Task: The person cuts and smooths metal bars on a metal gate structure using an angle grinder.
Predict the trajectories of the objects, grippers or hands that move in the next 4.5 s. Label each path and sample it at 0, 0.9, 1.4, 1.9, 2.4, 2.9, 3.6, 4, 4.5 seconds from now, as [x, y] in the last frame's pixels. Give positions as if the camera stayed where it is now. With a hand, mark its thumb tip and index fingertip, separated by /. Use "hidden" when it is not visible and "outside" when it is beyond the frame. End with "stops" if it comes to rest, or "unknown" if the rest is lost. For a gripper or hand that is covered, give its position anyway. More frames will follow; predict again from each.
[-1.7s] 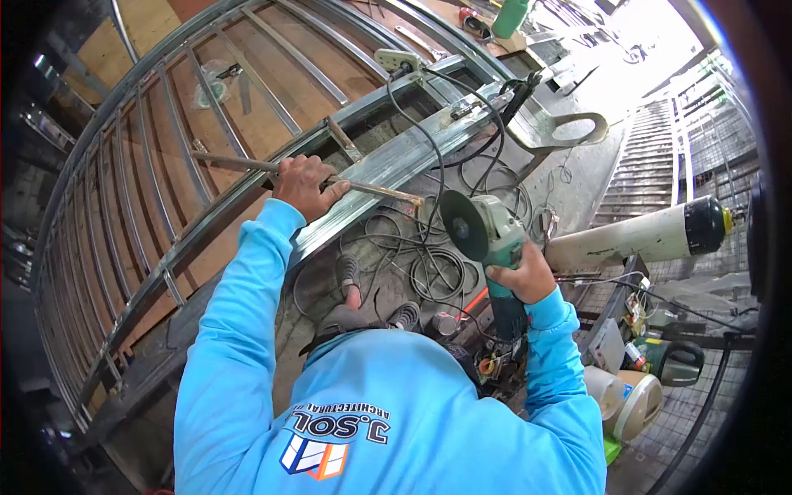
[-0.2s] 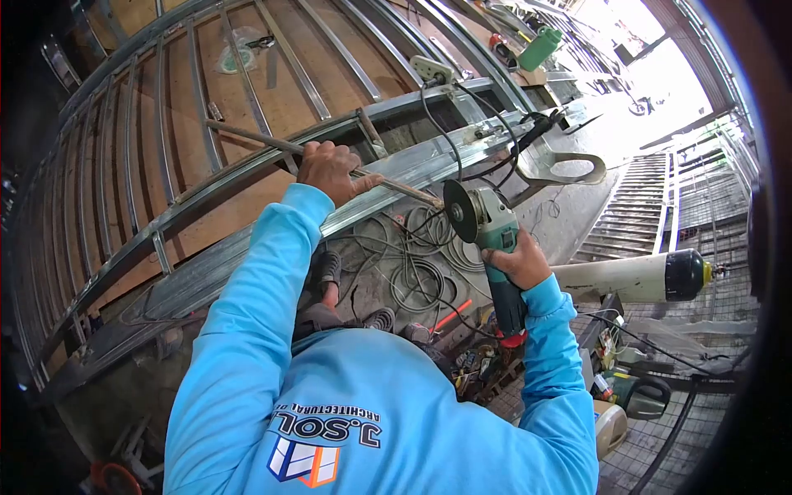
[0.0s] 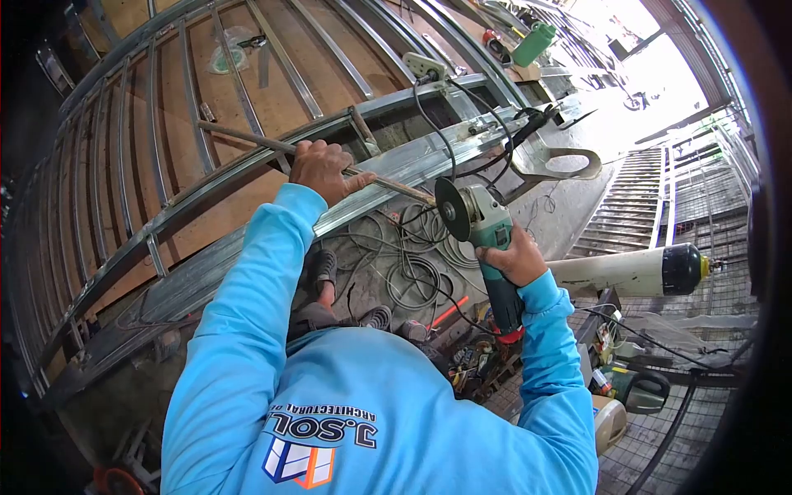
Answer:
right hand: [481, 253]/[493, 219] [481, 249]/[492, 216] [479, 244]/[487, 208] [476, 240]/[486, 206] [479, 240]/[487, 209] [477, 239]/[484, 205] [479, 240]/[482, 205] [478, 242]/[482, 211] [480, 243]/[488, 213]

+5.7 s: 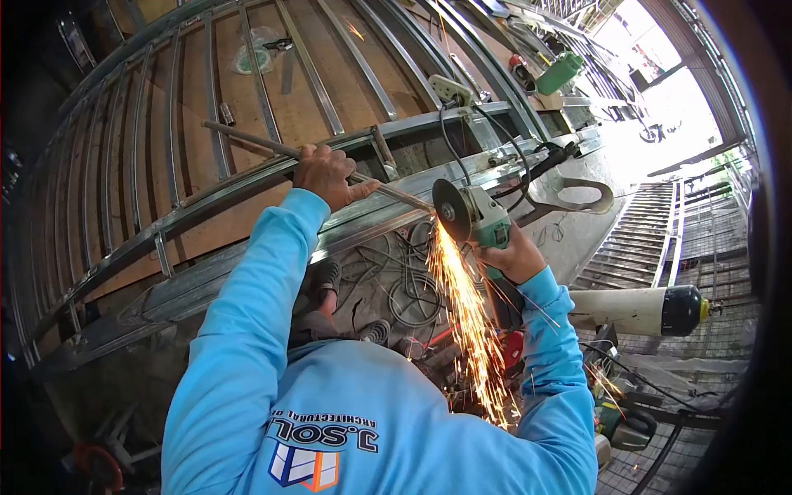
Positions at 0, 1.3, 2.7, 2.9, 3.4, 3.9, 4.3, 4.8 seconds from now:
green angle grinder: [490, 231] [493, 226] [493, 234] [494, 235] [485, 240] [484, 249] [487, 248] [492, 242]
thin round metal rod: [322, 162] [320, 163] [322, 163] [322, 163] [334, 177] [341, 168] [334, 165] [328, 163]
left hand: [377, 188]/[343, 174] [376, 188]/[345, 175] [379, 190]/[350, 175] [379, 190]/[349, 177] [370, 194]/[335, 182] [362, 174]/[342, 164] [382, 193]/[351, 176] [385, 195]/[347, 179]
right hand: [478, 253]/[484, 221] [478, 251]/[486, 230] [478, 258]/[488, 228] [479, 259]/[488, 229] [474, 269]/[479, 244] [473, 275]/[491, 236] [476, 265]/[488, 231] [477, 261]/[489, 227]

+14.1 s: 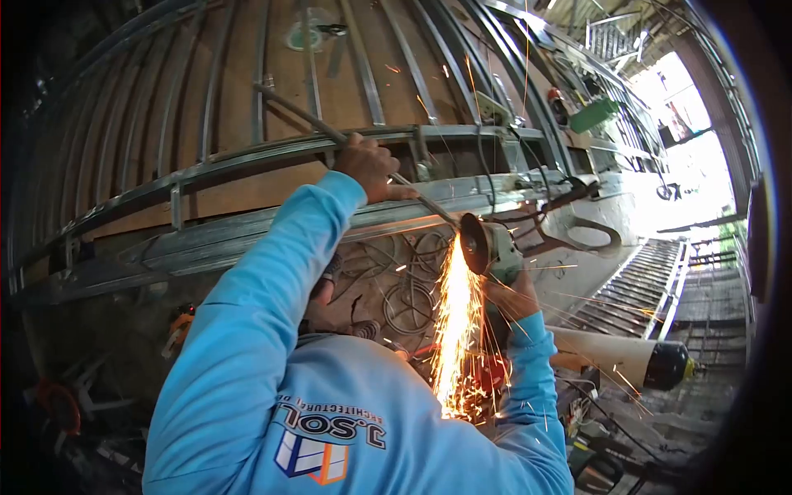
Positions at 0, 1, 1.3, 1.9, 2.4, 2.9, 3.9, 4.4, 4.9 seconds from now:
green angle grinder: [505, 266] [503, 269] [498, 282] [505, 273] [505, 265] stops
right hand: [484, 282]/[503, 259] [483, 286]/[501, 260] [486, 299]/[502, 272] [489, 291]/[507, 261] [486, 281]/[501, 254] stops

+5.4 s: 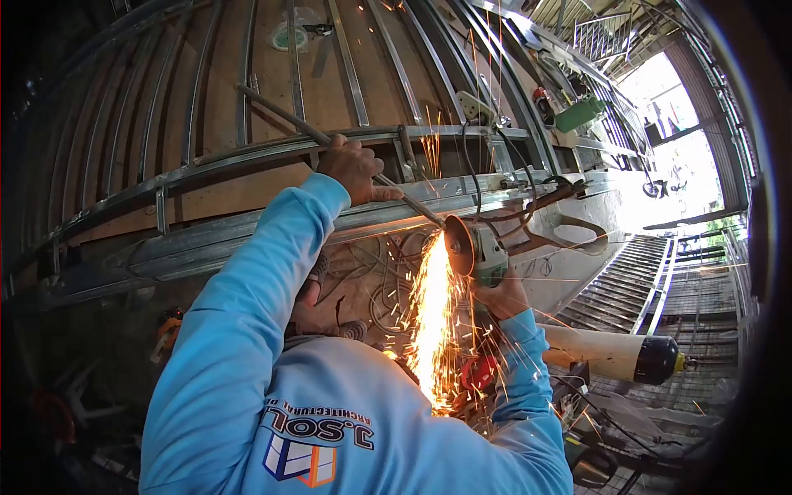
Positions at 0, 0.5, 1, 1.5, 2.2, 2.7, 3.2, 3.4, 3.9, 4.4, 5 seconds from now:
green angle grinder: [490, 267] [490, 265] [490, 266] [490, 265] [489, 266] [488, 266] [487, 270] [487, 269] [488, 267] [482, 270] [493, 310]
thin round metal rod: [345, 153] [345, 153] [345, 154] [345, 154] [344, 154] [343, 153] [343, 153] [343, 154] [344, 153] [343, 153] [375, 163]
right hand: [470, 282]/[482, 257] [471, 281]/[488, 255] [470, 282]/[484, 254] [470, 280]/[485, 253] [471, 281]/[486, 256] [471, 282]/[490, 255] [469, 287]/[488, 258] [469, 285]/[485, 258] [470, 284]/[482, 258] [468, 287]/[480, 259] [479, 323]/[498, 294]

